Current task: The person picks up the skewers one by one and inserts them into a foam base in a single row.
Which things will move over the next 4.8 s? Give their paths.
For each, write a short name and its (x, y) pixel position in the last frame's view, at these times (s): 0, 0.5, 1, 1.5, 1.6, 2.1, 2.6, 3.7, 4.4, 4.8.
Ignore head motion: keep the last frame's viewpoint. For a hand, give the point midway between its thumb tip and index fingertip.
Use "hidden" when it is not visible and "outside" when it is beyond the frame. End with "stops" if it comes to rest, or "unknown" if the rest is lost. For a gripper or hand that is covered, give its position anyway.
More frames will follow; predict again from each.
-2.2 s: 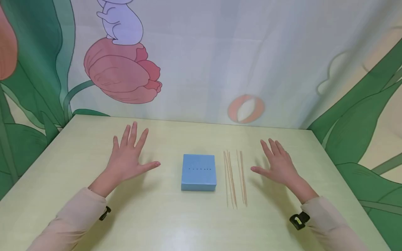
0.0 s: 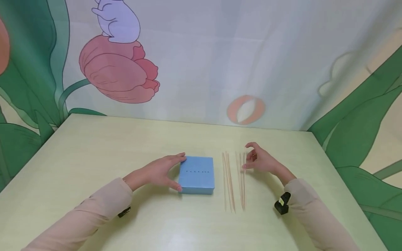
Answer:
thin wooden skewer: (244, 181) (246, 179) (246, 170) (241, 163) (240, 161) (237, 153) (228, 147) (205, 143) (195, 144) (192, 146)
right hand: (241, 154) (245, 146) (244, 144) (240, 142) (239, 141) (235, 140) (226, 140) (202, 141) (194, 140) (191, 141)

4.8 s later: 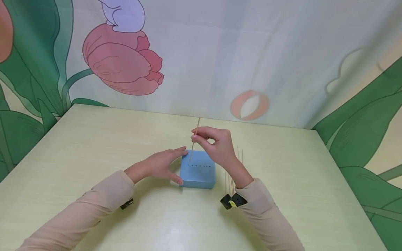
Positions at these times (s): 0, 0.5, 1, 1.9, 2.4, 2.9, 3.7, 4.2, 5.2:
thin wooden skewer: (242, 158) (242, 158) (242, 158) (242, 158) (242, 158) (242, 158) (242, 158) (241, 178) (245, 171)
right hand: (194, 135) (191, 136) (189, 141) (212, 144) (226, 149) (235, 155) (239, 153) (239, 155) (247, 149)

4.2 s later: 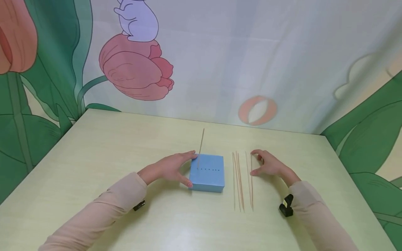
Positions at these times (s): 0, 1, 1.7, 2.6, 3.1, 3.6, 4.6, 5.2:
thin wooden skewer: (252, 182) (256, 175) (256, 173) (256, 156) (248, 155) (233, 151) (211, 148) (206, 146)
right hand: (247, 160) (255, 154) (255, 151) (251, 145) (243, 146) (230, 145) (210, 142) (204, 140)

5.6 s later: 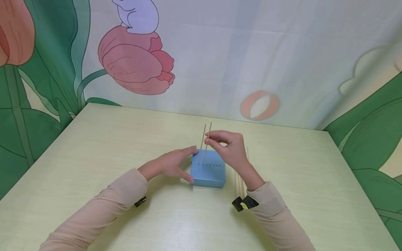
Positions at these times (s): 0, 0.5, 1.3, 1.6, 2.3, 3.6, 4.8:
thin wooden skewer: (247, 154) (247, 154) (247, 154) (247, 154) (247, 154) (250, 175) (253, 172)
right hand: (205, 138) (204, 141) (221, 142) (229, 145) (242, 152) (243, 152) (256, 134)

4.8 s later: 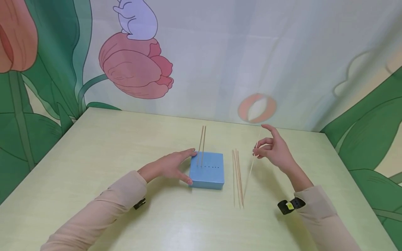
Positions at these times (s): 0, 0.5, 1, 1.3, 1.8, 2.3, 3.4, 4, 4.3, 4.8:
thin wooden skewer: (250, 173) (250, 164) (245, 149) (237, 149) (224, 143) (214, 143) (209, 146) stops
right hand: (253, 136) (253, 132) (241, 142) (234, 141) (222, 138) (212, 138) (207, 142) (216, 143) (227, 147) (235, 152)

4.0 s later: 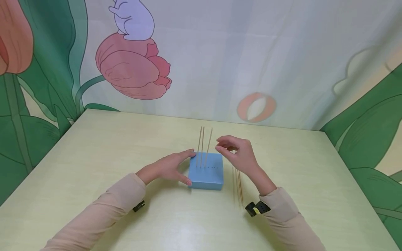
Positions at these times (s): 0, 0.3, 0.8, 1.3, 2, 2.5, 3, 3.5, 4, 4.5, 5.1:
thin wooden skewer: (240, 180) (240, 180) (240, 180) (240, 180) (240, 180) (241, 179) (244, 180) (249, 174) (248, 158) (238, 147) (224, 143)
right hand: (215, 144) (226, 147) (235, 152) (235, 156) (234, 158) (234, 158) (238, 156) (243, 148) (244, 138) (234, 142) (221, 141)

